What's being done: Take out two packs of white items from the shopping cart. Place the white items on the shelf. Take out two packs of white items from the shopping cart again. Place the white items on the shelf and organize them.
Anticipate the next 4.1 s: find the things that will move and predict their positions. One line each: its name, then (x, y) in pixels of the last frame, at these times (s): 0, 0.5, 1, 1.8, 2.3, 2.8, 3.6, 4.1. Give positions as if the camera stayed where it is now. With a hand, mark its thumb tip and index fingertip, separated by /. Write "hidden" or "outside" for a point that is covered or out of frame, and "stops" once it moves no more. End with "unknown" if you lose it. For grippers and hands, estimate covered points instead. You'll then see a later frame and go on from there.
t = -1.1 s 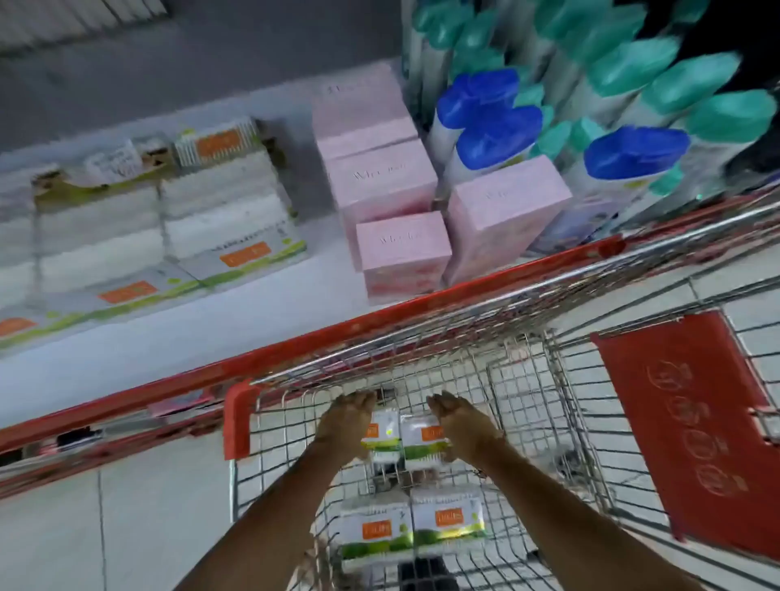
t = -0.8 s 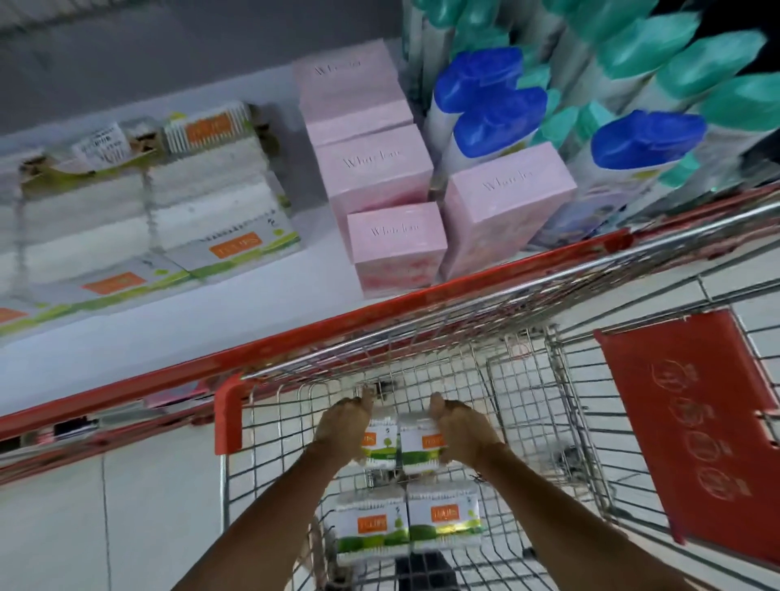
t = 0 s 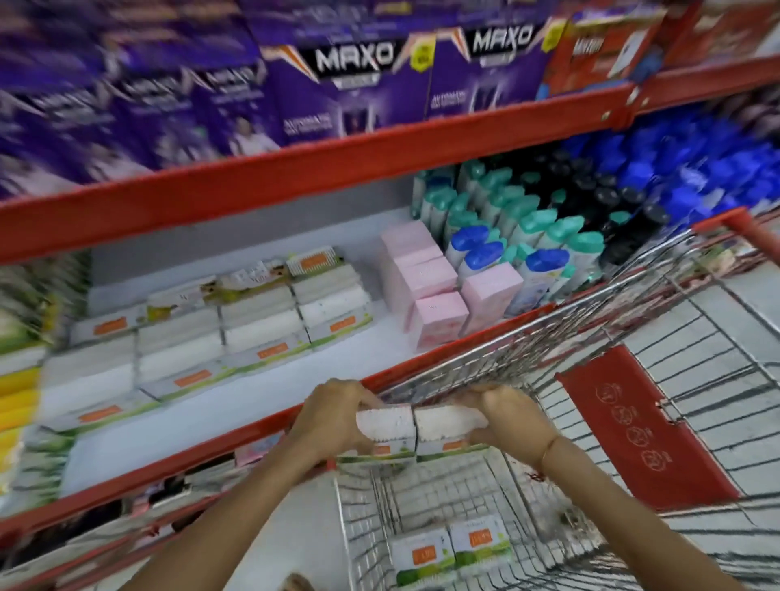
white cotton swab pack with orange label: (381, 433) (204, 396) (132, 434) (98, 449) stops
white cotton swab pack with orange label: (450, 430) (313, 370) (244, 403) (224, 403) (200, 413) stops
white cotton swab pack with orange label: (423, 556) (423, 556) (423, 556) (423, 556) (423, 556) (429, 544) (425, 533) (379, 466)
white cotton swab pack with orange label: (480, 540) (480, 540) (480, 540) (480, 540) (480, 540) (467, 536) (466, 530) (438, 452)
left hand: (380, 451)/(385, 406) (188, 422)/(193, 366) (108, 456)/(117, 401) (192, 415)/(198, 394) (416, 457)/(418, 453) (435, 548)/(421, 509) (429, 555)/(422, 512) (386, 492)/(374, 440)
right hand: (459, 439)/(446, 394) (297, 378)/(290, 332) (207, 415)/(195, 372) (257, 400)/(258, 376) (444, 477)/(440, 460) (477, 542)/(469, 499) (478, 539)/(464, 504) (448, 462)/(435, 424)

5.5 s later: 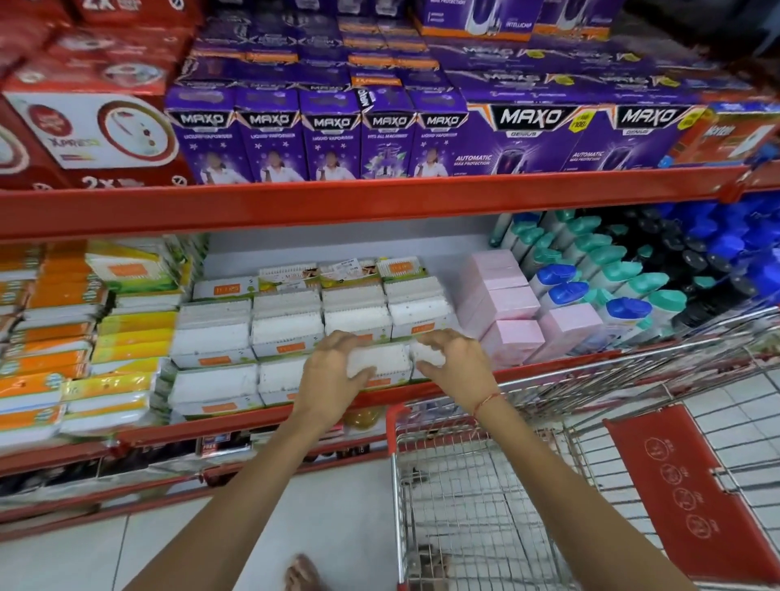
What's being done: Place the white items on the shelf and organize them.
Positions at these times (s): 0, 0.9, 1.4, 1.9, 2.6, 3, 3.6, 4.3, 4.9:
white cotton swab pack with orange label: (214, 390) (219, 388) (211, 373) stops
white cotton swab pack with orange label: (290, 379) (305, 374) (290, 361) stops
white cotton swab pack with orange label: (379, 364) (371, 366) (371, 366) (371, 366) (366, 357) (362, 349) stops
white cotton swab pack with orange label: (435, 357) (435, 358) (435, 358) (435, 358) (436, 345) (428, 337) stops
left hand: (376, 369)/(369, 342) (226, 381)/(238, 388) (220, 370)/(226, 377) (270, 372)/(276, 386) (366, 353)/(369, 362) (364, 346)/(366, 355) (277, 325)/(294, 328) (230, 328)/(223, 305) (373, 309)/(363, 285)
right hand: (418, 362)/(420, 339) (305, 372)/(311, 375) (291, 359)/(296, 363) (327, 372)/(331, 392) (427, 344)/(430, 349) (419, 338)/(421, 342) (362, 300)/(369, 294) (253, 320)/(269, 289) (395, 300)/(406, 276)

